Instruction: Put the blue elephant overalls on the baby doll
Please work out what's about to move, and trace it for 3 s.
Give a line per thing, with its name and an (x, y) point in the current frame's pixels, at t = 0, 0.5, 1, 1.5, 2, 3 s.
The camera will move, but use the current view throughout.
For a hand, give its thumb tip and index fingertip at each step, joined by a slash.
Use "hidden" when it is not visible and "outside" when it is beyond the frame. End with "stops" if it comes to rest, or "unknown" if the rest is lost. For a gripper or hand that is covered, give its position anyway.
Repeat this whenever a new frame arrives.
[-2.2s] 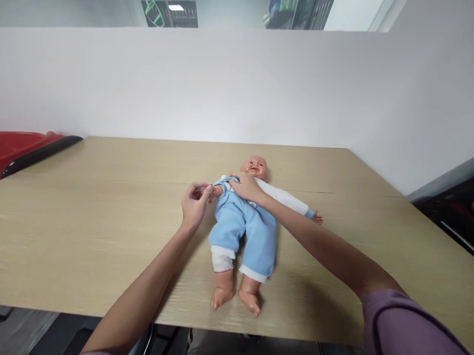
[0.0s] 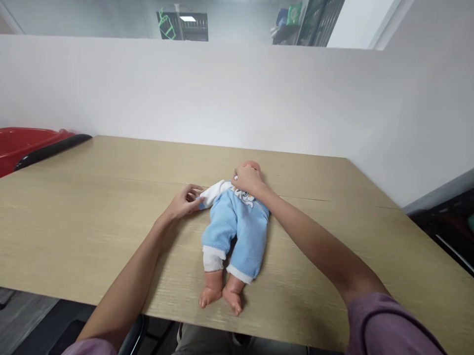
left hand: (207, 200)/(203, 193) (223, 197)/(226, 185) (212, 197)/(210, 194) (216, 199)/(216, 185) (209, 200)/(209, 189) (265, 207)/(269, 208)
right hand: (237, 181)/(236, 179) (227, 181)/(226, 179) (231, 185)/(231, 180) (238, 191)/(241, 191) (263, 208)/(263, 209) (260, 210)/(261, 207)

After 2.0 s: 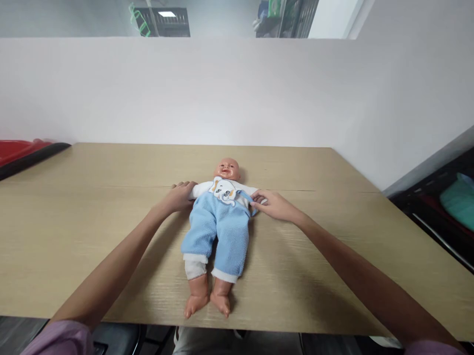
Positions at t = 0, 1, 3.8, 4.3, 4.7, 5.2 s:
left hand: (197, 200)/(197, 189) (249, 203)/(255, 203) (234, 177)/(235, 178) (228, 175)/(231, 175) (211, 182)/(210, 182) (201, 194)/(199, 200)
right hand: (250, 204)/(251, 205) (247, 206)/(248, 203) (235, 180)/(235, 182) (255, 193)/(253, 192) (254, 195)/(251, 190) (243, 194)/(243, 199)

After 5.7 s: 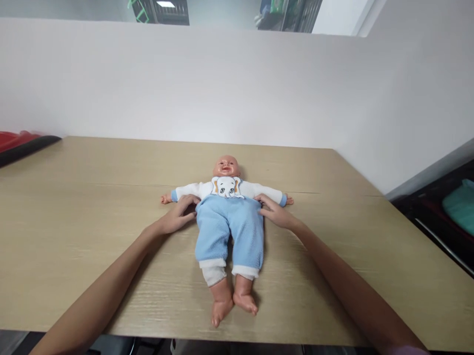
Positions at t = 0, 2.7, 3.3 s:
baby doll in white shirt: (229, 209) (264, 216) (257, 217)
blue elephant overalls: (230, 224) (267, 235) (257, 239)
left hand: (202, 212)/(200, 210) (236, 221)/(234, 226) (302, 197)/(305, 179)
right hand: (254, 213)/(253, 207) (288, 203)/(279, 196) (273, 206)/(274, 197)

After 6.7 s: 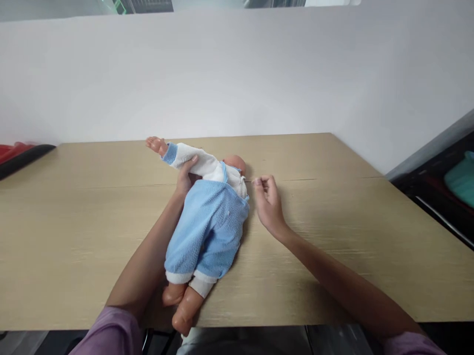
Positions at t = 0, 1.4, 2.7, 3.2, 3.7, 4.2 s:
baby doll in white shirt: hidden (239, 213) outside outside outside outside
blue elephant overalls: hidden (227, 232) outside outside outside outside
right hand: (256, 181)/(254, 186) (286, 196)/(276, 196) outside/(342, 324) outside outside/(216, 354) outside

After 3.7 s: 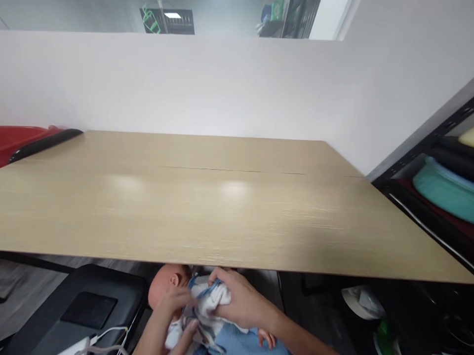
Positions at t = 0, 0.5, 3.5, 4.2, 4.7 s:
baby doll in white shirt: (215, 320) (225, 309) (222, 311) (228, 308) (228, 307)
blue elephant overalls: (238, 340) (256, 322) (251, 311) (260, 302) (261, 302)
right hand: (211, 320)/(208, 290) outside/(231, 309) outside/(183, 340) outside/(209, 333) (211, 348)/(204, 334)

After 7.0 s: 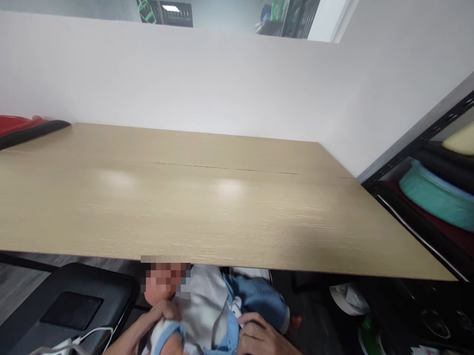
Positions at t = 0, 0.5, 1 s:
left hand: (172, 352)/(179, 332) (202, 300)/(209, 295) (207, 288)/(209, 284)

